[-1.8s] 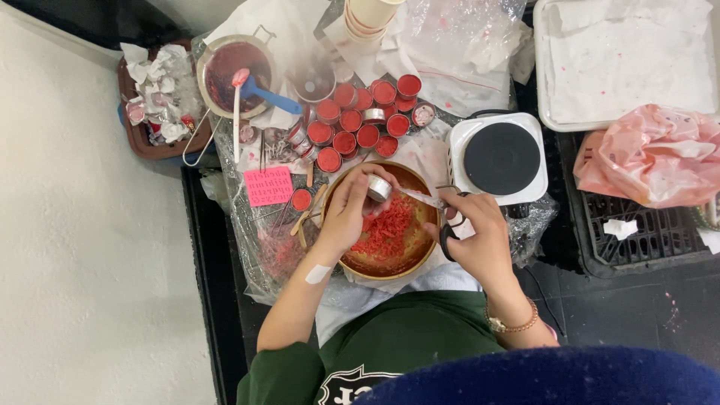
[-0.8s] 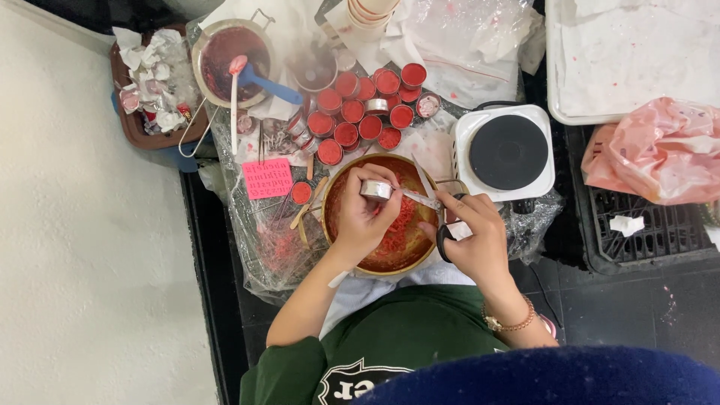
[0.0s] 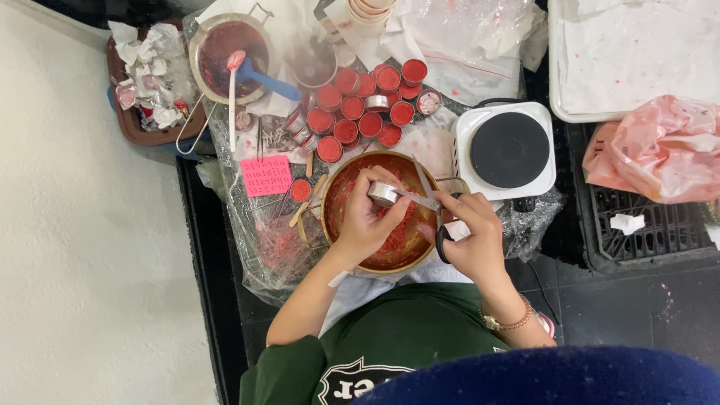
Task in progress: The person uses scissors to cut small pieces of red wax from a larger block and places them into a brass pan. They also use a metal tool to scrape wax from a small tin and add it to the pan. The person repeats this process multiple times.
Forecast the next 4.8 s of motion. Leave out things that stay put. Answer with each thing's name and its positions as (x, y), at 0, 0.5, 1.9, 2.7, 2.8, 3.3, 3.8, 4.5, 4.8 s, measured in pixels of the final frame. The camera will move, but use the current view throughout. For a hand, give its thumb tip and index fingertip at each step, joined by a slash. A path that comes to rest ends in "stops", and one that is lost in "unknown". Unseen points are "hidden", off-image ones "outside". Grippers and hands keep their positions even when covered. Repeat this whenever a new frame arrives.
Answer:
black-handled scissors: (436, 206) (440, 207) (433, 215) (428, 217) stops
small tin of red wax: (382, 194) (384, 193) (369, 212) (372, 199) (373, 200) (379, 203) stops
left hand: (407, 199)/(393, 189) (406, 202)/(391, 187) (384, 220)/(376, 178) (376, 214)/(374, 173) (379, 217)/(381, 179) (381, 218)/(385, 186) (390, 218)/(387, 192) stops
right hand: (422, 228)/(435, 195) (425, 230)/(439, 197) (426, 234)/(430, 199) (419, 237)/(428, 203) stops

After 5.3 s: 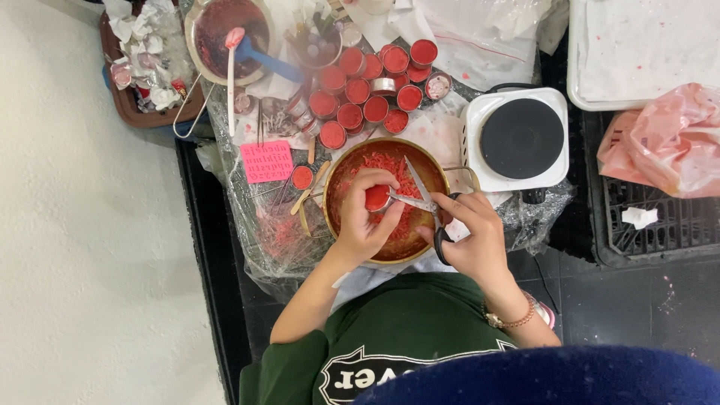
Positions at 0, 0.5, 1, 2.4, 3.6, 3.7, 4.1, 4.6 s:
black-handled scissors: (433, 208) (438, 210) (437, 210) (433, 221) stops
small tin of red wax: (377, 198) (350, 181) (359, 178) (377, 159) (537, 144) stops
left hand: (400, 202)/(390, 181) (356, 186)/(359, 164) (365, 192)/(370, 184) (379, 176)/(383, 147) (361, 187)/(365, 181) (363, 189)/(366, 183) (356, 197)/(362, 168) (348, 149)/(342, 115)
right hand: (420, 230)/(432, 196) (430, 229)/(438, 196) (430, 228)/(437, 195) (428, 237)/(434, 206) (442, 248)/(431, 211) stops

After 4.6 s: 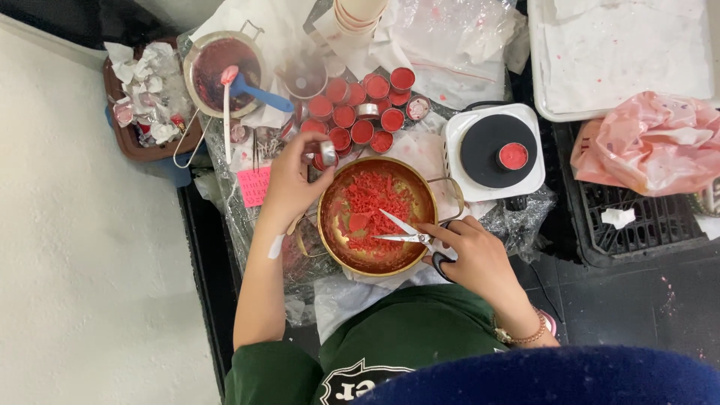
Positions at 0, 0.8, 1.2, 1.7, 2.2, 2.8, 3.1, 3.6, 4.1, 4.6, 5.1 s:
black-handled scissors: (422, 239) (417, 215) (384, 214) (335, 203) (357, 214) stops
small tin of red wax: (325, 152) (348, 193) (296, 200) (263, 227) (247, 244) (247, 240) (248, 239) (308, 210) (340, 213) (342, 216) (364, 224)
thin metal scraping tool: hidden hidden hidden hidden hidden hidden hidden (346, 210) (367, 209) (368, 211) (376, 217)
left hand: (335, 171)/(327, 140) (347, 214)/(340, 176) (288, 209)/(297, 185) (256, 235)/(263, 212) (243, 254)/(244, 228) (244, 249)/(242, 223) (245, 249)/(244, 223) (322, 212)/(301, 193) (357, 215)/(332, 205) (360, 216)/(341, 196) (377, 231)/(368, 204)
right hand: (429, 260)/(417, 225) (436, 244)/(433, 196) (416, 233)/(405, 202) (391, 209)/(385, 198) (300, 211)/(295, 205) (287, 206)/(278, 204) (269, 205)/(267, 199) (365, 220)/(355, 207) (380, 219)/(374, 209) (382, 221)/(376, 212) (382, 218)/(379, 213)

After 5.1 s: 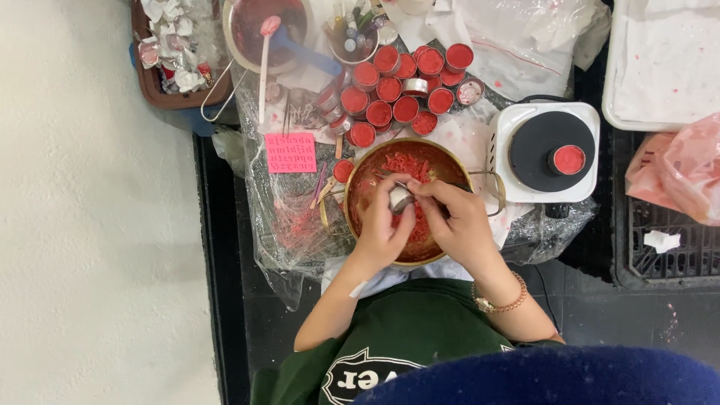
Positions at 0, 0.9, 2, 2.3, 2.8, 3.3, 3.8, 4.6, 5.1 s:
small tin of red wax: (399, 199) (388, 199) (390, 208) (392, 210) (393, 210) (392, 209) (396, 212) stops
thin metal scraping tool: (414, 194) (438, 190) (450, 191) (450, 193) (451, 199) (452, 196) (450, 198) stops
left hand: (411, 208)/(406, 177) (379, 204)/(384, 182) (392, 214)/(388, 196) (393, 217)/(390, 199) (385, 215)/(391, 197) (391, 215)/(392, 197) (398, 217)/(402, 198) stops
right hand: (421, 195)/(418, 189) (428, 192)/(448, 178) (430, 188)/(437, 189) (424, 195)/(434, 194) (428, 201)/(437, 197) (424, 197)/(435, 194) (424, 204)/(435, 200) stops

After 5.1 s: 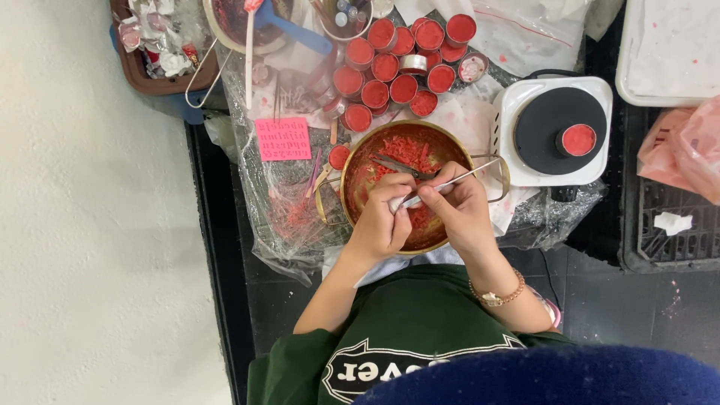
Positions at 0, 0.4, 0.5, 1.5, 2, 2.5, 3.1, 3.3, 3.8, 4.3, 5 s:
small tin of red wax: (398, 204) (399, 204) (399, 204) (401, 187) (383, 200) (383, 193) (399, 200) (400, 204) (407, 210) (404, 210) (402, 222)
thin metal scraping tool: (450, 182) (452, 183) (452, 183) (460, 184) (459, 192) (467, 188) (460, 226) (462, 234) (468, 233) (468, 231) (462, 233)
left hand: (405, 206)/(401, 188) (405, 206)/(402, 187) (404, 206)/(402, 188) (407, 200)/(405, 163) (407, 192)/(400, 185) (381, 182)/(391, 162) (405, 223)/(406, 175) (407, 225)/(410, 182) (413, 220)/(421, 198) (410, 223)/(417, 196) (414, 224)/(414, 210)
right hand: (425, 189)/(433, 187) (428, 189)/(439, 186) (429, 190)/(440, 187) (440, 180)/(446, 180) (429, 190)/(441, 188) (442, 187)/(454, 182) (423, 222)/(438, 218) (423, 223)/(439, 223) (432, 216)/(448, 222) (427, 225)/(448, 226) (430, 219)/(448, 225)

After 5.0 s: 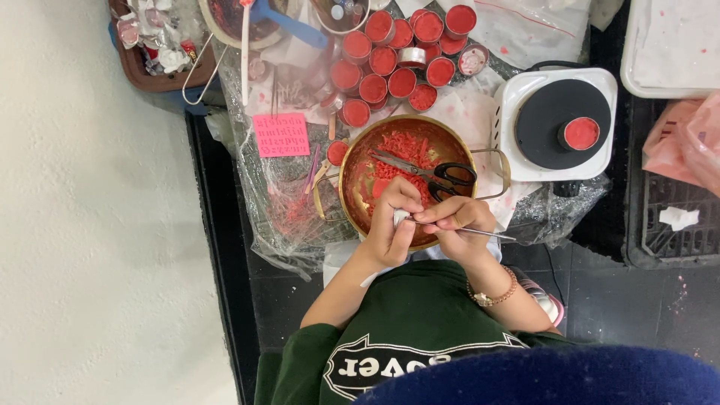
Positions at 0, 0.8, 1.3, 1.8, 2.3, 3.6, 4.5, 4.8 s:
small tin of red wax: (402, 218) (405, 215) (400, 197) (389, 182) (392, 186) (557, 103) (568, 102) (568, 102)
thin metal scraping tool: (464, 230) (467, 217) (485, 184) (484, 171) (459, 169) hidden (456, 161) (436, 167)
left hand: (414, 221)/(414, 206) (416, 233)/(400, 192) (406, 206)/(408, 182) (370, 169)/(401, 172) (401, 188)/(398, 169) (537, 123)/(567, 79) (378, 179)/(364, 149) (390, 192)/(387, 177)
right hand: (431, 216)/(449, 222) (437, 210)/(455, 208) (449, 187)/(457, 183) (451, 174)/(454, 168) (430, 175)/(443, 166) (401, 191)/(409, 176) (433, 160)/(419, 155) (406, 182)/(407, 171)

